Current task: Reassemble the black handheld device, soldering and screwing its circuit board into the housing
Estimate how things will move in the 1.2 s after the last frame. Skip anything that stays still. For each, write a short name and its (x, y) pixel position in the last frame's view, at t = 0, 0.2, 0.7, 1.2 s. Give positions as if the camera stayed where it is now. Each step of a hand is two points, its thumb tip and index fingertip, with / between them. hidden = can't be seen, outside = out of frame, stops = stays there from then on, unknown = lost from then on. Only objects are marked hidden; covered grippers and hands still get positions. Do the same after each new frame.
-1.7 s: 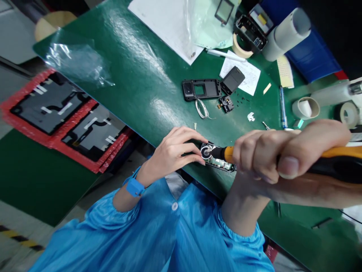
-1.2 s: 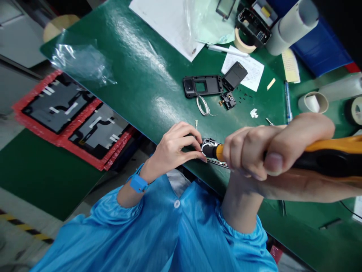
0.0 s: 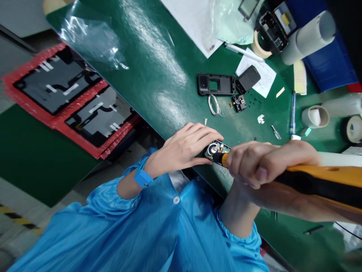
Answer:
orange electric screwdriver: (286, 174) (279, 172) (255, 174) (242, 173)

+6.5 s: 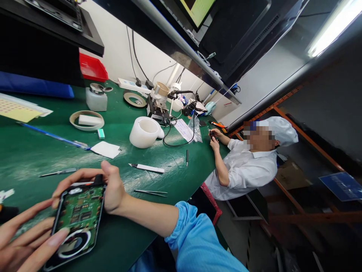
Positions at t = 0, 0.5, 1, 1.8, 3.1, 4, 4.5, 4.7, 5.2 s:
black handheld device with green circuit board: (77, 222) (79, 221) (79, 216) (74, 209) (64, 210) (64, 208) (65, 210) (67, 209) (68, 208)
right hand: (94, 164)/(51, 187) (102, 157)/(53, 183) (105, 154)/(64, 187) (94, 148)/(57, 184) (100, 149)/(59, 181) (94, 150)/(59, 179) (95, 150)/(58, 181) (97, 151)/(60, 179) (99, 152)/(65, 178)

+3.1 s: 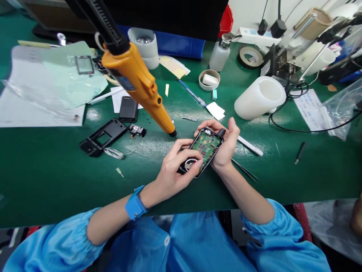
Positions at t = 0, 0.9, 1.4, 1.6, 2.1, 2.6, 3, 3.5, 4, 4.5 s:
left hand: (199, 160)/(201, 160) (196, 157)/(200, 157) (198, 158)/(201, 157) (198, 158)/(202, 158) (199, 157)/(202, 160) (200, 159)/(201, 162) (204, 161)/(196, 135) (207, 163)/(197, 145) stops
right hand: (239, 111)/(202, 130) (232, 111)/(201, 128) (232, 112)/(200, 129) (234, 113)/(201, 129) (235, 114)/(204, 129) (237, 115)/(203, 130) (241, 116)/(204, 131) (248, 117)/(207, 131) (250, 119)/(206, 133) (244, 118)/(206, 132)

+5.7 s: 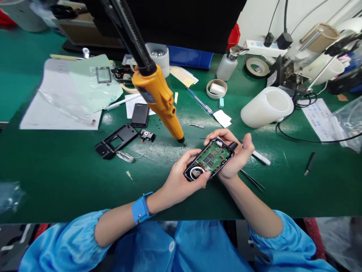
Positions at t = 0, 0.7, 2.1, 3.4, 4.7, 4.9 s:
black handheld device with green circuit board: (209, 161) (195, 143) (190, 135) (199, 142) (203, 153) (203, 154)
left hand: (211, 174)/(203, 156) (187, 150)/(187, 137) (184, 146)/(185, 131) (190, 160)/(188, 136) (187, 169)/(185, 143) (187, 169)/(187, 142)
right hand: (251, 127)/(213, 138) (216, 135)/(215, 139) (189, 152)/(187, 155) (191, 150)/(197, 141) (192, 160)/(194, 149) (192, 160)/(194, 153)

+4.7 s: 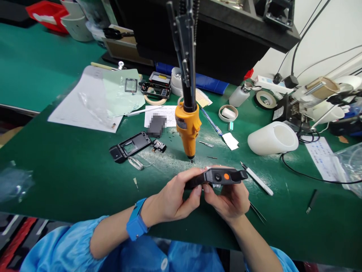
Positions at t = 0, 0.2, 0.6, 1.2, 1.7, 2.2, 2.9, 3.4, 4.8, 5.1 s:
black handheld device with green circuit board: (216, 178) (217, 179) (217, 184) (215, 176) (215, 176) (211, 172) (212, 173) (208, 171) (216, 168) (217, 169)
left hand: (198, 191)/(202, 167) (199, 191)/(206, 168) (199, 192)/(207, 170) (200, 188)/(208, 166) (199, 187)/(207, 166) (200, 186)/(205, 163) (199, 185)/(204, 166) (199, 182)/(201, 163) (199, 179)/(210, 160) (198, 178)/(210, 164)
right hand: (203, 182)/(209, 173) (203, 182)/(208, 177) (203, 184)/(212, 177) (203, 179)/(210, 174) (203, 178)/(209, 174) (204, 177)/(210, 171) (202, 178)/(208, 174) (200, 176)/(205, 169) (202, 175)/(214, 156) (203, 177)/(218, 157)

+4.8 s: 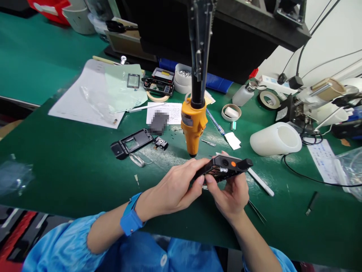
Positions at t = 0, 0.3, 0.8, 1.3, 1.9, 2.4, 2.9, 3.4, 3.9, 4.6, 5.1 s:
black handheld device with green circuit board: (221, 168) (221, 169) (222, 173) (220, 173) (212, 165) (209, 175) (200, 182) (200, 181) (204, 180) (203, 173) (202, 174)
left hand: (202, 179)/(215, 160) (202, 177)/(215, 164) (201, 178)/(215, 166) (200, 178)/(212, 169) (204, 176)/(208, 161) (207, 179)/(205, 167) (205, 174)/(206, 165) (206, 175)/(211, 165) (207, 176)/(213, 162) (201, 177)/(212, 155) (210, 194)/(211, 165)
right hand: (205, 174)/(219, 156) (206, 177)/(223, 157) (207, 176)/(222, 154) (206, 177)/(222, 154) (205, 172)/(208, 165) (216, 165)/(213, 153) (214, 160)/(207, 155) (213, 162)/(214, 148) (218, 166)/(217, 160) (202, 195)/(201, 193) (225, 206)/(224, 202)

